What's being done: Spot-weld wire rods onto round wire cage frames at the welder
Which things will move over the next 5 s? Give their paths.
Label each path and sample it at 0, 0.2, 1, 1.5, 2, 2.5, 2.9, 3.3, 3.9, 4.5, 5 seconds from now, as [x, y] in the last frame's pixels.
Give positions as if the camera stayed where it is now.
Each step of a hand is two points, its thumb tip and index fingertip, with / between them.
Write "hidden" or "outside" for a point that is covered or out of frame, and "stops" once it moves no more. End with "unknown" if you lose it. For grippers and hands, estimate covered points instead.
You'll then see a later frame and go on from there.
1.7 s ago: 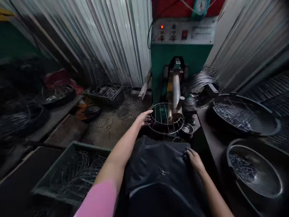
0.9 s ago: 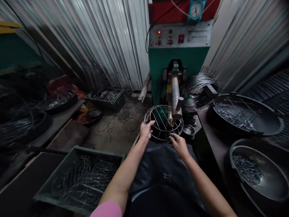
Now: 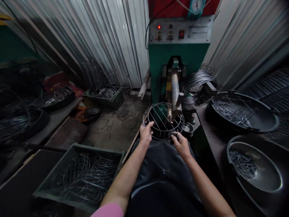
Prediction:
small bunch of short wire rods: hidden hidden hidden hidden hidden hidden hidden hidden [173, 172] [182, 162] [189, 166]
left hand: [154, 121]/[147, 121] [156, 118]/[150, 120] [156, 115]/[149, 117] [150, 114]/[149, 119] [150, 147]/[146, 141] [151, 151]/[151, 147] [149, 166]/[146, 159] unknown
right hand: [171, 134]/[170, 135] [173, 132]/[171, 132] [173, 127]/[171, 127] [176, 135]/[175, 132] [175, 166]/[172, 163] [166, 175]/[165, 176] [170, 183]/[168, 180] [176, 182]/[175, 181] [172, 176]/[170, 171] [182, 162]/[180, 158] [189, 165]/[188, 164]

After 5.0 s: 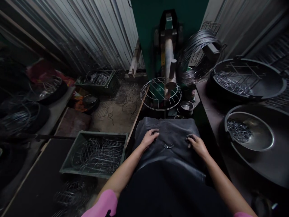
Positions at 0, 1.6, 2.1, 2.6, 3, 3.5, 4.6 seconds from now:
small bunch of short wire rods: [188, 138] [187, 137] hidden hidden hidden hidden [189, 126]
right hand: [188, 138]/[187, 137] [186, 133]/[185, 133] [167, 107]/[167, 108] [169, 106]/[169, 107] [170, 103]/[170, 104] [170, 102]/[170, 103] [188, 127]/[187, 125]

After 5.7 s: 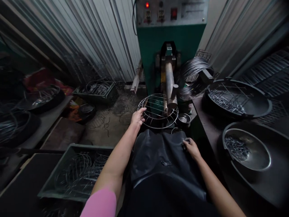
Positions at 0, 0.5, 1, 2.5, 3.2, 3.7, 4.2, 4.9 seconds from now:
round wire cage frame: [158, 112] [160, 113] [162, 113] [162, 110] [161, 111] [161, 110] stops
left hand: [146, 108]/[141, 112] [148, 111]/[143, 114] [150, 110]/[146, 113] [151, 108]/[148, 111] [151, 108]/[147, 112] [150, 109]/[148, 112] [152, 108]/[148, 111] [154, 108]/[149, 113]
right hand: [183, 140]/[184, 142] [185, 143]/[187, 144] [176, 127]/[175, 126] [170, 121]/[169, 121] [183, 137]/[182, 134] [177, 128]/[175, 127] [167, 122]/[166, 123] [169, 120]/[167, 121]

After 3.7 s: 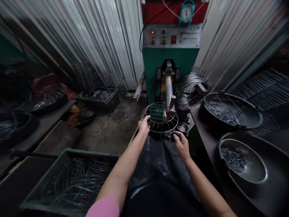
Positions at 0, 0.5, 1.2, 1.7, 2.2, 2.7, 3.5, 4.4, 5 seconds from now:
round wire cage frame: [160, 118] [161, 117] [162, 118] [163, 118] [169, 124] [170, 126] [164, 130] stops
left hand: [150, 116]/[147, 119] [152, 116]/[147, 118] [153, 115]/[149, 120] [163, 109]/[160, 102] [162, 130]/[162, 121] [164, 133]/[163, 123] [166, 139]/[161, 130] [166, 138]/[161, 129] [167, 135]/[161, 129]
right hand: [174, 135]/[172, 135] [166, 129]/[164, 130] [167, 127]/[165, 128] [180, 152]/[180, 149] [182, 151]/[180, 149] [182, 122]/[179, 123] [172, 129]/[172, 131] [171, 127]/[171, 128] [170, 127]/[170, 128]

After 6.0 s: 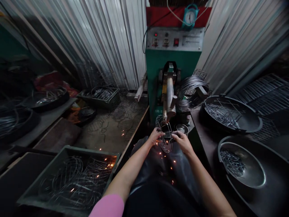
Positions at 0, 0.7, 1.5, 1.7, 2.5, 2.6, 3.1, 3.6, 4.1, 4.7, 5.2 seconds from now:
left hand: [165, 134]/[160, 129] [163, 127]/[161, 129] [162, 125]/[161, 128] unknown
right hand: [172, 134]/[171, 136] [169, 127]/[169, 129] [171, 132]/[170, 133] [170, 128]/[170, 130] [171, 137]/[170, 138] [171, 133]/[170, 134] [170, 132]/[169, 133] [170, 134]/[170, 134] [169, 128]/[168, 129] [169, 124]/[168, 125] [172, 132]/[171, 131]

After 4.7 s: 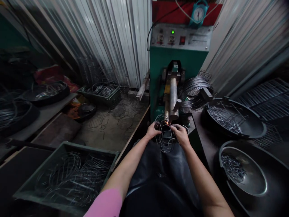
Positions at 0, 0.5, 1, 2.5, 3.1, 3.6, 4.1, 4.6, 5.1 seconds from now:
left hand: [163, 132]/[160, 124] [163, 132]/[159, 125] [164, 132]/[160, 126] [162, 132]/[162, 132] [161, 130]/[162, 133] [161, 130]/[162, 135] [161, 141]/[161, 132] [163, 145]/[164, 134] [162, 142]/[163, 134]
right hand: [171, 126]/[170, 127] [173, 135]/[173, 133] [172, 129]/[172, 130] [173, 133]/[172, 133] [173, 130]/[172, 131] [173, 134]/[173, 136] [174, 142]/[173, 142] [173, 133]/[172, 135] [172, 135]/[172, 137]

